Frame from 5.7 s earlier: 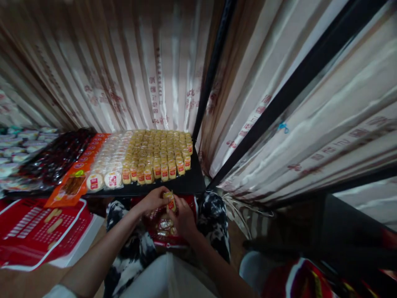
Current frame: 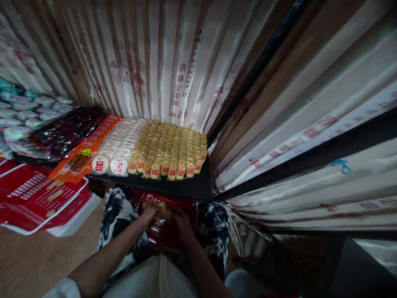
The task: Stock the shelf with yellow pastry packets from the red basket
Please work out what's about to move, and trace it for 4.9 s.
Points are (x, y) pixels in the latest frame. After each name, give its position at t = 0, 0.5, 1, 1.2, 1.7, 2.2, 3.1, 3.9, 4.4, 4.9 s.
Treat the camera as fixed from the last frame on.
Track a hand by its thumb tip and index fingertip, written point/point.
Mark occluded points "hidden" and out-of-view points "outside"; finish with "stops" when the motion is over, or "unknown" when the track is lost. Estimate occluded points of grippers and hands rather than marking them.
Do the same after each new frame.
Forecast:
yellow pastry packet: (164, 212) (173, 213) (177, 210) (179, 203) (181, 193) (200, 169) (209, 159) hidden hidden (205, 160)
left hand: (162, 209)/(163, 208) (173, 211)/(170, 207) (179, 209)/(176, 199) (178, 202)/(175, 190) (181, 192)/(178, 180) (200, 168)/(201, 159) (209, 157)/(213, 154) unknown
right hand: (172, 215)/(170, 209) (180, 210)/(171, 213) (182, 214)/(180, 207) (183, 209)/(183, 201) (183, 202)/(185, 194) (204, 184)/(207, 174) (206, 172)/(208, 163) unknown

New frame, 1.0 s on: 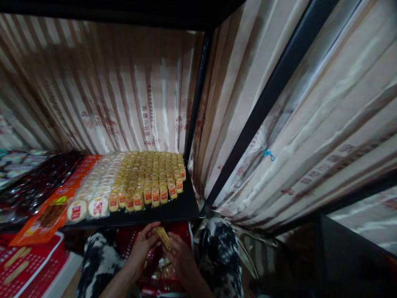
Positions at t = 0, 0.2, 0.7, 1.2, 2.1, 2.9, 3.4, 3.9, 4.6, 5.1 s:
yellow pastry packet: (164, 238) (164, 229) (164, 217) (177, 187) (187, 175) hidden hidden (184, 177) stops
left hand: (162, 235)/(160, 225) (159, 227)/(157, 215) (162, 216)/(159, 204) (175, 186)/(175, 177) (185, 173)/(188, 170) unknown
right hand: (169, 240)/(167, 234) (167, 234)/(167, 225) (166, 226)/(168, 217) (182, 201)/(183, 190) (186, 188)/(186, 179) unknown

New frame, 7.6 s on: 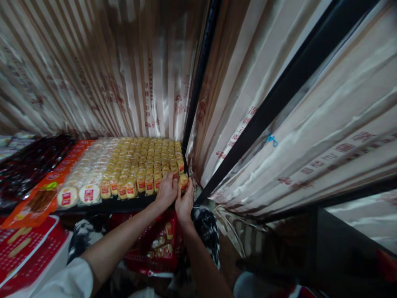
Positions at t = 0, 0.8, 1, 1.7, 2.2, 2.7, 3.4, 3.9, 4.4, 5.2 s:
yellow pastry packet: (183, 181) (184, 172) (183, 172) (183, 172) (183, 171) (183, 173) (184, 173) hidden hidden hidden
left hand: (175, 180)/(178, 174) (174, 191)/(179, 180) (173, 191)/(178, 179) (174, 190)/(179, 180) (174, 189)/(178, 180) (175, 189)/(179, 180) (175, 189)/(178, 181) (183, 188)/(185, 176) (183, 187)/(186, 174) (181, 185)/(185, 174)
right hand: (181, 187)/(190, 178) (181, 175)/(188, 168) (181, 175)/(184, 171) (183, 174)/(183, 172) (183, 173)/(182, 172) (182, 174)/(182, 173) (181, 173)/(184, 168) (187, 172)/(184, 168) (188, 168)/(187, 165) (187, 156)/(182, 157)

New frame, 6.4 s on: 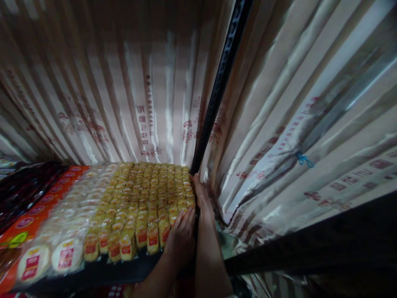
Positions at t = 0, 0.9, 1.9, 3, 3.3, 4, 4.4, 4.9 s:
right hand: (196, 174)/(187, 175) (198, 221)/(193, 210) (184, 272)/(173, 255) unknown

